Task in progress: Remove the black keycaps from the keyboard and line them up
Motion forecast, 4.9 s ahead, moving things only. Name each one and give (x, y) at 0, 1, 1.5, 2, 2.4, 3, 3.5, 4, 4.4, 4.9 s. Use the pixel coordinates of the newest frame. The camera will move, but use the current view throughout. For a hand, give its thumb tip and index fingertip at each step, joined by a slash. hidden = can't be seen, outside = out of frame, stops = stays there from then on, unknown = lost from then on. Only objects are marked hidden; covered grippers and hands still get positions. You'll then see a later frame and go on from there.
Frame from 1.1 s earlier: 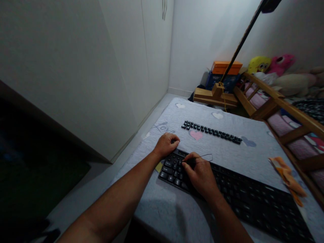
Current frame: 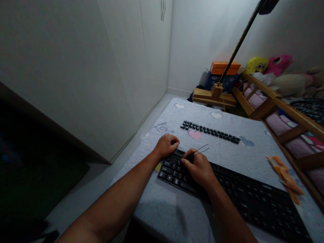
wire keycap puller with black handle: (192, 155) (195, 157) (200, 155) (201, 156) (202, 157) (203, 158) (208, 158) (199, 156) hidden hidden
black keycap: (180, 161) (181, 159) (186, 154) (187, 154) (188, 155) (189, 156) (187, 152) (188, 151) (187, 147) (190, 131)
left hand: (177, 144)/(179, 145) (178, 144)/(179, 145) (183, 154)/(187, 149) (184, 156)/(187, 152) (185, 157)/(187, 153) (186, 158)/(188, 153) (186, 155)/(187, 151) (186, 153)/(188, 149) (184, 149)/(187, 145) (178, 141)/(180, 139)
right hand: (184, 160)/(184, 159) (186, 159)/(186, 158) (190, 154)/(191, 155) (191, 154)/(191, 155) (192, 155)/(192, 157) (194, 156)/(194, 157) (200, 154)/(197, 155) (191, 155)/(188, 151) (189, 149)/(188, 147) (192, 132)/(192, 130)

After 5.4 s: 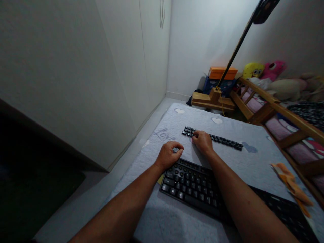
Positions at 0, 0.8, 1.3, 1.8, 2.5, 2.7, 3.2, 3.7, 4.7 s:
wire keycap puller with black handle: hidden (203, 130) (214, 163) (211, 179) (207, 179) (206, 181) (206, 184) (207, 178) (200, 179)
right hand: (194, 138)/(192, 136) (201, 132)/(197, 132) (216, 154)/(209, 160) (199, 176)/(199, 175) (195, 177)/(196, 177) (195, 177)/(195, 178) (198, 180)/(196, 183) (197, 174)/(198, 178) (192, 177)/(194, 179)

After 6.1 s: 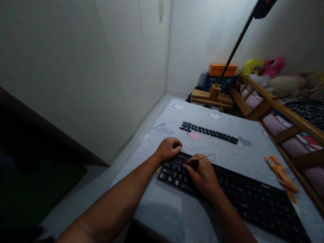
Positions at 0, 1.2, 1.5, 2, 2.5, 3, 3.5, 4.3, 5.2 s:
wire keycap puller with black handle: (195, 164) (201, 160) (201, 162) (205, 165) (197, 161) (205, 152) (201, 132) hidden (203, 129)
black keycap: (183, 165) (187, 158) (187, 158) (190, 159) (189, 156) (195, 148) (196, 132) (193, 131) (193, 131)
left hand: (180, 148)/(182, 148) (186, 163)/(190, 155) (187, 163)/(189, 158) (187, 162)/(190, 157) (187, 160)/(189, 155) (186, 155)/(187, 147) (180, 146)/(181, 145) stops
right hand: (186, 165)/(187, 165) (192, 159)/(191, 161) (191, 160)/(190, 160) (196, 158)/(193, 162) (193, 160)/(189, 155) (198, 151)/(196, 149) (197, 134)/(196, 132) (195, 133)/(194, 131) (199, 129)/(197, 131)

